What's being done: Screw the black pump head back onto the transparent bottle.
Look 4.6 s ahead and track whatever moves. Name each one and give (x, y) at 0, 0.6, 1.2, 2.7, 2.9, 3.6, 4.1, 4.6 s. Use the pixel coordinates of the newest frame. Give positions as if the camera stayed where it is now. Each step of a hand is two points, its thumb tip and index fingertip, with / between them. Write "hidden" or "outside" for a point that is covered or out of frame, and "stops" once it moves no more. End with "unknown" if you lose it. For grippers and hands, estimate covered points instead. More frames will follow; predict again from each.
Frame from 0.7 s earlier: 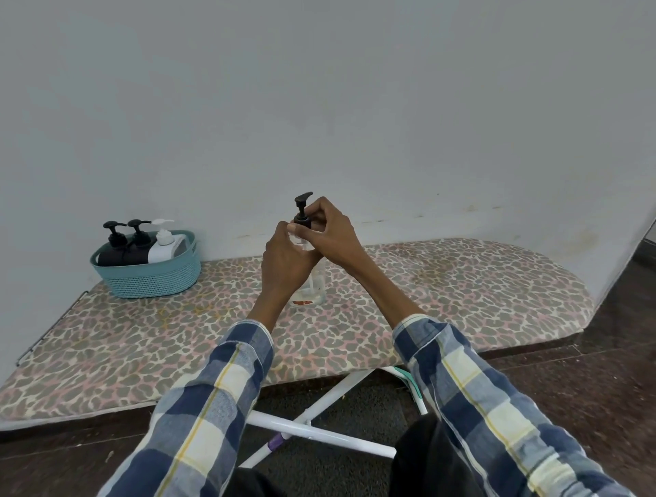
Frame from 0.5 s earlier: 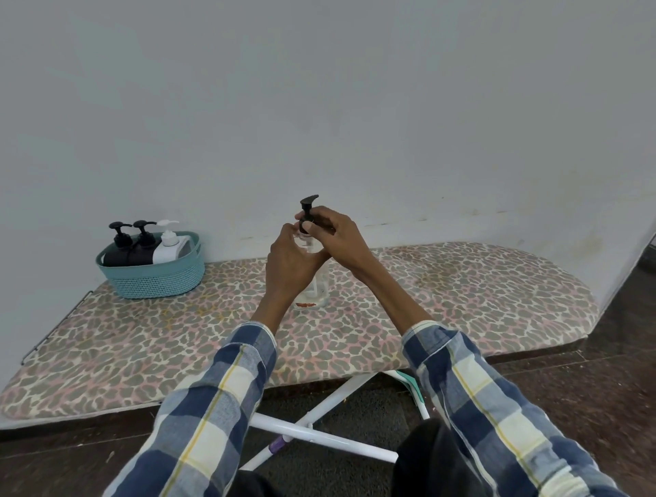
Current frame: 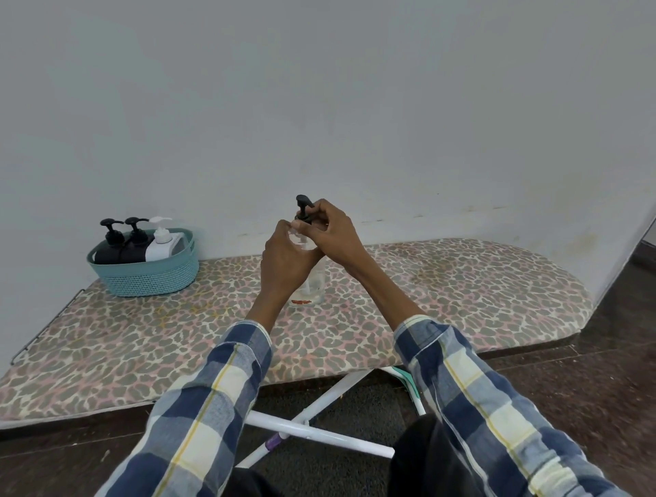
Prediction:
black pump head: (303, 209) (302, 208) (301, 209) (304, 213) (304, 214) (304, 214) (388, 184) (441, 176)
transparent bottle: (305, 267) (306, 268) (305, 267) (307, 269) (305, 269) (306, 266) (385, 231) (430, 219)
left hand: (326, 242)/(299, 230) (321, 244)/(299, 232) (321, 243)/(295, 235) (324, 245)/(297, 235) (323, 245)/(289, 225) (313, 270)/(285, 240) (383, 239)/(365, 216) (423, 229)/(417, 201)
right hand: (294, 222)/(304, 217) (295, 224)/(299, 217) (300, 227)/(298, 218) (303, 236)/(305, 214) (310, 233)/(317, 224) (324, 276)/(328, 251) (385, 250)/(403, 219) (433, 236)/(444, 208)

